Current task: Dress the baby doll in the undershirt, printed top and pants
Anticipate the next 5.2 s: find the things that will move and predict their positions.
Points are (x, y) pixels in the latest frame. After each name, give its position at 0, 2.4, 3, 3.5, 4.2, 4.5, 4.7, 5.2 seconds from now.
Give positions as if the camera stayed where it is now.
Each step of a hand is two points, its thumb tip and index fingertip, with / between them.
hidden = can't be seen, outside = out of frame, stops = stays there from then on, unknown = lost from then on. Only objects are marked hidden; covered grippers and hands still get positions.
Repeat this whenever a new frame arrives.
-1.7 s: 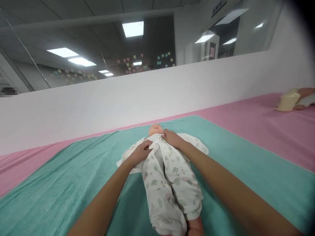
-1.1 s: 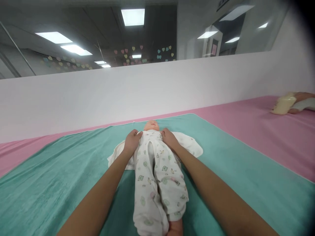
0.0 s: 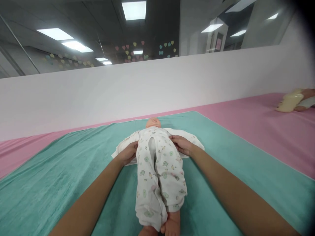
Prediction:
white printed baby pants: (158, 169) (157, 168) (163, 167) (165, 167) (159, 171) (161, 172) (161, 172) (159, 169)
left hand: (144, 153)/(150, 146) (143, 140)/(144, 145) (150, 146)/(153, 142) (153, 147)/(154, 143) (146, 143)/(148, 141) (147, 143)/(149, 142) (147, 143)/(148, 142) (149, 142)/(150, 140)
right hand: (169, 142)/(168, 141) (170, 141)/(167, 140) (166, 143)/(163, 139) (168, 144)/(163, 140) (164, 142)/(161, 139) (165, 140)/(164, 142) (165, 141)/(165, 142) (165, 141)/(162, 141)

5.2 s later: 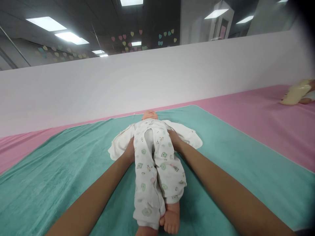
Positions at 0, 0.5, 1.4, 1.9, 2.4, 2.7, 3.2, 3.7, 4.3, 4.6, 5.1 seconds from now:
white printed baby pants: (156, 164) (154, 159) (157, 154) (159, 159) (157, 167) (157, 166) (157, 166) (157, 170) (155, 171) (156, 178) (156, 178)
left hand: (144, 137)/(146, 134) (143, 137)/(145, 136) (174, 219)/(180, 199) (173, 211)/(179, 206) outside (144, 229)/(146, 215) (139, 227)/(146, 209) (127, 231)/(138, 211) outside (102, 191)/(111, 183) (129, 132)/(125, 131)
right hand: (161, 136)/(159, 135) (163, 132)/(159, 130) (185, 193)/(181, 187) outside outside outside outside outside outside outside (190, 133)/(193, 133)

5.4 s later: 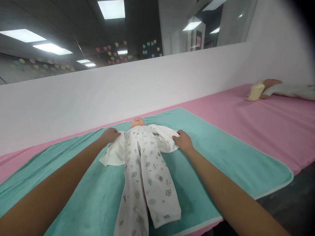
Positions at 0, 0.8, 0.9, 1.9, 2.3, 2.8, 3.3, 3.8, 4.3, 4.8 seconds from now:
white printed baby top: (141, 137) (146, 138) (145, 138) (126, 145) (134, 145) (137, 144) (137, 144) (137, 144) (137, 146) (140, 149)
left hand: (123, 134)/(119, 135) (135, 152)/(130, 148) (133, 152)/(131, 149) (116, 158)/(121, 158) (126, 166)/(127, 166) (123, 165)/(120, 170) (121, 165)/(119, 167) (134, 164)/(136, 165) (124, 140)/(127, 141) (133, 131)/(135, 132)
right hand: (175, 136)/(176, 135) (177, 134)/(176, 135) (177, 135)/(175, 134) (128, 162)/(126, 163) (156, 152)/(151, 145) (159, 151)/(161, 155) (168, 158)/(172, 162) (146, 157)/(144, 157) (145, 146)/(149, 153) (138, 129)/(139, 131)

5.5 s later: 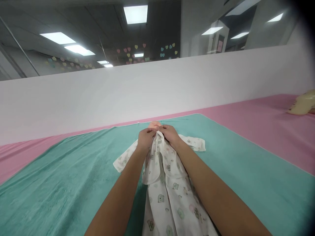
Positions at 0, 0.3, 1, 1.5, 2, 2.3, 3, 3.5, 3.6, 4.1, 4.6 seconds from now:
left hand: (157, 131)/(158, 132) (158, 131)/(158, 131) (156, 133)/(157, 133) (160, 134)/(159, 134) (157, 138)/(161, 137) (157, 136)/(160, 134) (156, 136)/(160, 134) (156, 136)/(158, 140) (155, 136)/(157, 140) (155, 134)/(157, 137) (159, 133)/(158, 134)
right hand: (158, 127)/(158, 132) (159, 128)/(160, 132) (158, 130)/(160, 133) (159, 130)/(160, 133) (159, 130)/(159, 134) (160, 131)/(160, 135) (158, 135)/(163, 136) (161, 135)/(159, 135) (161, 135)/(159, 135) (160, 135)/(163, 137) (159, 134)/(161, 136)

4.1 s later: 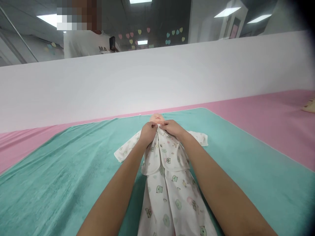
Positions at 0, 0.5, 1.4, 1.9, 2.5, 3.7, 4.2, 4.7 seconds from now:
left hand: (156, 126)/(158, 129) (160, 125)/(159, 127) (158, 134)/(160, 135) (158, 135)/(158, 138) (161, 132)/(158, 135) (157, 136)/(160, 131) (159, 133)/(159, 130) (158, 135)/(155, 137)
right hand: (161, 127)/(165, 130) (161, 127)/(162, 129) (161, 138)/(164, 141) (162, 135)/(166, 137) (162, 133)/(163, 137) (161, 135)/(164, 137) (162, 134)/(163, 135) (161, 136)/(165, 141)

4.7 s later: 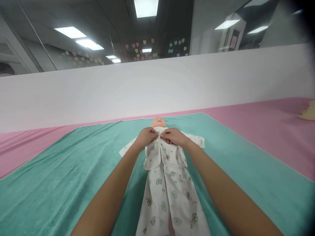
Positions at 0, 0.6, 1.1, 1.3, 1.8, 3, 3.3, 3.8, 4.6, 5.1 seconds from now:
left hand: (159, 135)/(157, 137) (162, 147)/(161, 147) (162, 144)/(162, 148) (163, 145)/(162, 148) (165, 146)/(162, 149) (160, 146)/(160, 146) (143, 140)/(143, 140) (127, 146)/(122, 146) (120, 145)/(119, 139) (137, 161)/(141, 156)
right hand: (161, 136)/(165, 141) (165, 151)/(168, 153) (165, 146)/(165, 150) (165, 146)/(165, 150) (166, 149)/(165, 149) (166, 147)/(164, 148) (195, 136)/(196, 136) (197, 138)/(206, 146) (208, 133)/(211, 136) (191, 148)/(185, 141)

